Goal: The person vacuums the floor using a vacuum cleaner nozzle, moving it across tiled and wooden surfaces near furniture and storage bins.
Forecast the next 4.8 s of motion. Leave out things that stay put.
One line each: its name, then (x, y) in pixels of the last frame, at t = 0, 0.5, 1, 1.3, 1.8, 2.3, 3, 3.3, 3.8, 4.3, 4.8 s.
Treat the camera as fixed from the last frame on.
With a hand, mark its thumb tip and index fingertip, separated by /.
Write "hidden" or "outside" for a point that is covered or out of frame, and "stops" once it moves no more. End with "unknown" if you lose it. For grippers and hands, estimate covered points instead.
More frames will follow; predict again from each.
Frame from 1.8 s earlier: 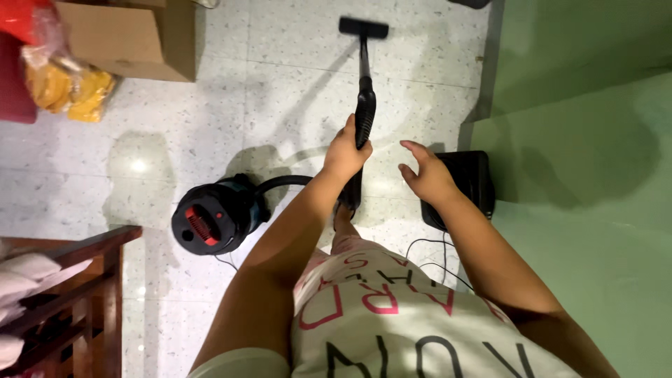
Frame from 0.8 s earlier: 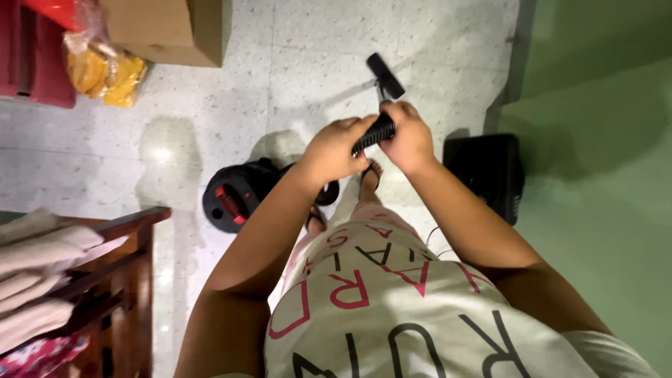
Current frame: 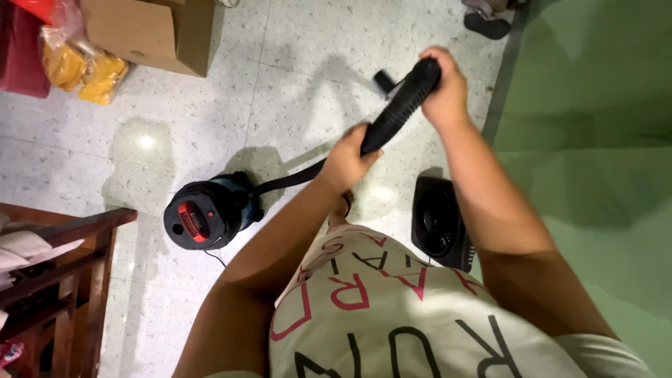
black vacuum hose and wand with floor nozzle: (420, 78) (383, 83) (387, 98) (369, 108) (329, 140) (344, 66) outside outside (293, 26) (259, 2) outside
black vacuum canister with red handle: (204, 214) (231, 181) (249, 162) (246, 165) (246, 165) (246, 165) (239, 130) (234, 94) (236, 77) stops
left hand: (381, 152)/(371, 126) (345, 154)/(336, 127) (360, 179)/(352, 155) (369, 168)/(356, 138) (318, 198)/(314, 160) (335, 114)/(333, 82) (350, 39)/outside (323, 43)/outside (281, 80)/(271, 44) (251, 64)/(237, 21) (293, 20)/outside
right hand: (418, 77)/(423, 58) (372, 88)/(384, 67) (384, 110)/(383, 95) (357, 121)/(361, 99) (316, 143)/(329, 126) (343, 85)/(343, 62) (346, 13)/outside (328, 22)/outside (297, 56)/(294, 28) (262, 32)/outside outside

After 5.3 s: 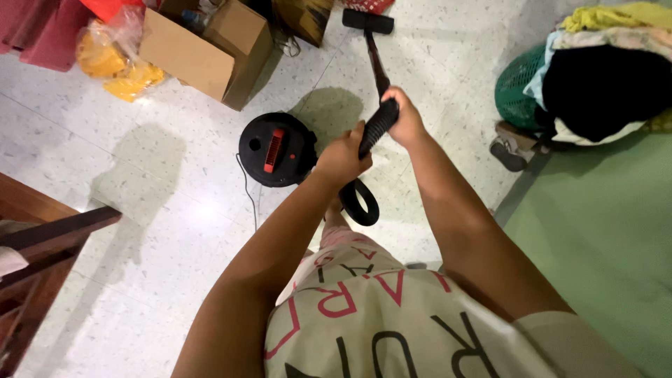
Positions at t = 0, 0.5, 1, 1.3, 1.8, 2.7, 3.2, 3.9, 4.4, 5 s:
black vacuum hose and wand with floor nozzle: (387, 106) (373, 213) (358, 204) (403, 150) (436, 123) (376, 226) (439, 176) (448, 194) (411, 254) (470, 192)
left hand: (367, 159)/(360, 121) (336, 256)/(349, 222) (320, 240)/(342, 208) (370, 184)/(387, 149) (409, 165)/(416, 132) (331, 250)/(369, 226) (401, 194)/(432, 166) (413, 229)/(428, 191) (377, 298)/(397, 259) (441, 233)/(455, 196)
right hand: (380, 117)/(384, 102) (363, 213)/(376, 200) (354, 211)/(357, 194) (395, 166)/(401, 142) (424, 193)/(439, 168) (366, 219)/(382, 209) (426, 178)/(439, 168) (433, 196)/(445, 184) (397, 242)/(410, 235) (454, 193)/(468, 186)

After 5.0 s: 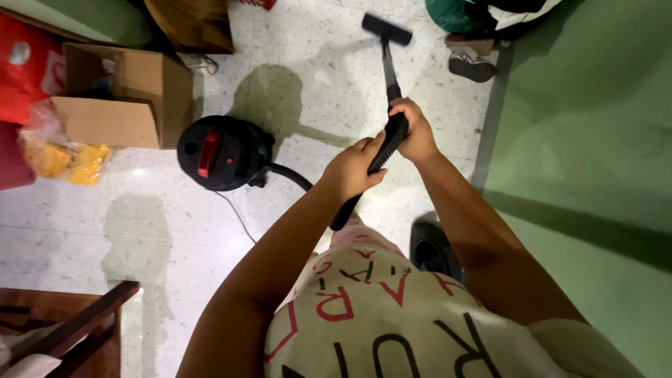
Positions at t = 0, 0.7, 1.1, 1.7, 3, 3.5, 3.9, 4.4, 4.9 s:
black vacuum hose and wand with floor nozzle: (397, 120) (391, 137) (341, 227) (330, 213) (349, 237) (323, 210) (382, 193) (408, 211) (338, 224)
left hand: (383, 174)/(381, 131) (377, 183)/(371, 139) (310, 260)/(326, 229) (292, 230)/(314, 208) (272, 258)/(276, 221) (277, 221)/(267, 193) (330, 206)/(326, 181) (350, 231)/(365, 202) (278, 221)/(307, 199)
right hand: (387, 128)/(392, 114) (381, 144)/(386, 131) (333, 226)/(346, 214) (321, 215)/(331, 200) (335, 228)/(352, 220) (315, 220)/(323, 210) (376, 195)/(384, 186) (398, 209)/(410, 200) (328, 220)/(343, 216)

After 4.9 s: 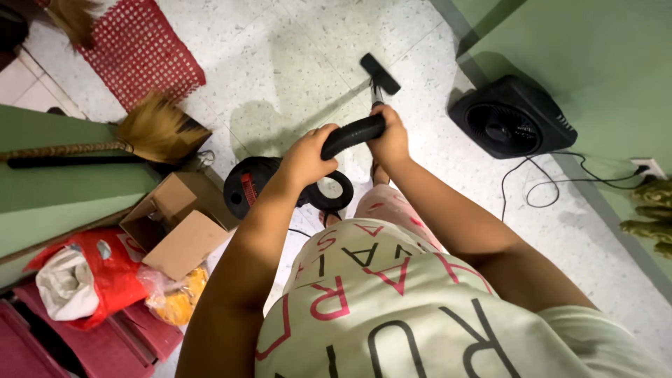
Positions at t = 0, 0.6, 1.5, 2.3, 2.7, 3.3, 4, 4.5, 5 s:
black vacuum hose and wand with floor nozzle: (375, 123) (412, 69) (401, 69) (366, 43) (371, 55) (407, 11) (353, 72) (358, 69) outside
left hand: (333, 162)/(336, 125) (373, 100)/(376, 67) (354, 95)/(357, 63) (336, 91)/(325, 59) (333, 116)/(329, 84) (374, 61)/(368, 26) (314, 123)/(311, 84) (327, 124)/(307, 93) (389, 51)/(372, 39)
right hand: (367, 132)/(373, 115) (400, 84)/(412, 65) (406, 60)/(399, 63) (362, 34)/(362, 37) (378, 73)/(370, 51) (399, 22)/(403, 1) (351, 95)/(350, 64) (354, 76)/(356, 60) outside

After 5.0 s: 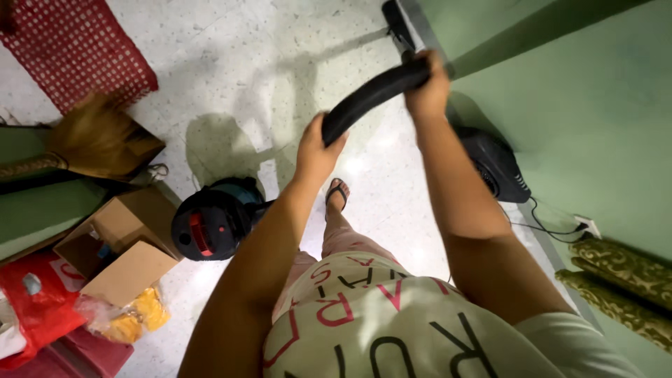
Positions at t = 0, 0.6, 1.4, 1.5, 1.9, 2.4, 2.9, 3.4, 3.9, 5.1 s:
black vacuum hose and wand with floor nozzle: (416, 71) (397, 78) (318, 165) (313, 163) (342, 136) (393, 105) (340, 139) (367, 112) (390, 121) (404, 121)
black vacuum canister with red handle: (211, 222) (223, 174) (222, 155) (221, 152) (228, 142) stops
left hand: (345, 135)/(328, 118) (324, 136)/(310, 117) (306, 202)/(309, 155) (304, 203)/(308, 153) (319, 170)/(332, 128) (364, 141)/(379, 100) (314, 176)/(329, 127) (334, 144)/(355, 101) (361, 150)/(381, 113) (380, 153)/(396, 115)
right hand: (406, 63)/(417, 57) (388, 85)/(400, 63) (317, 169)/(317, 154) (313, 170)/(313, 155) (332, 158)/(342, 128) (396, 154)/(414, 129) (326, 166)/(350, 129) (351, 159)/(380, 123) (378, 167)/(403, 140) (396, 124)/(408, 114)

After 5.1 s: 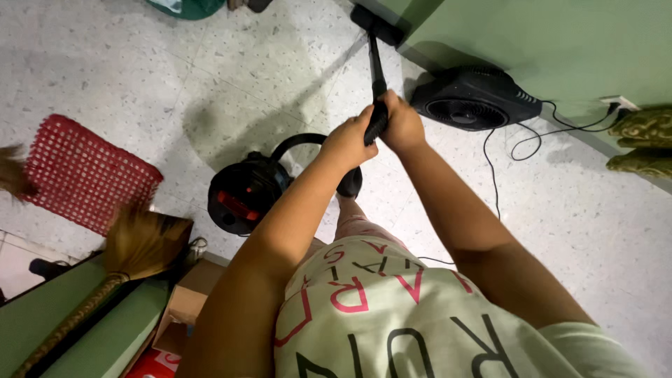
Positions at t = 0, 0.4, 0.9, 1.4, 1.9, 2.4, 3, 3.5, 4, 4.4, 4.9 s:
black vacuum hose and wand with floor nozzle: (380, 107) (362, 164) (321, 237) (374, 170) (385, 186) (388, 194) (376, 202) (374, 190) (384, 125) (347, 160) (328, 150)
left hand: (372, 147)/(371, 105) (353, 206)/(355, 163) (306, 277)/(322, 237) (354, 200)/(371, 167) (375, 221)/(377, 187) (375, 229)/(379, 193) (361, 242)/(366, 203) (364, 231)/(365, 192) (371, 160)/(373, 125) (342, 204)/(333, 167) (327, 192)/(314, 161)
right hand: (375, 114)/(381, 99) (357, 174)/(361, 159) (318, 248)/(332, 224) (367, 172)/(379, 162) (376, 190)/(385, 176) (380, 197)/(387, 183) (365, 208)/(371, 190) (364, 194)/(367, 179) (373, 137)/(378, 120) (337, 160)/(344, 146) (321, 154)/(325, 138)

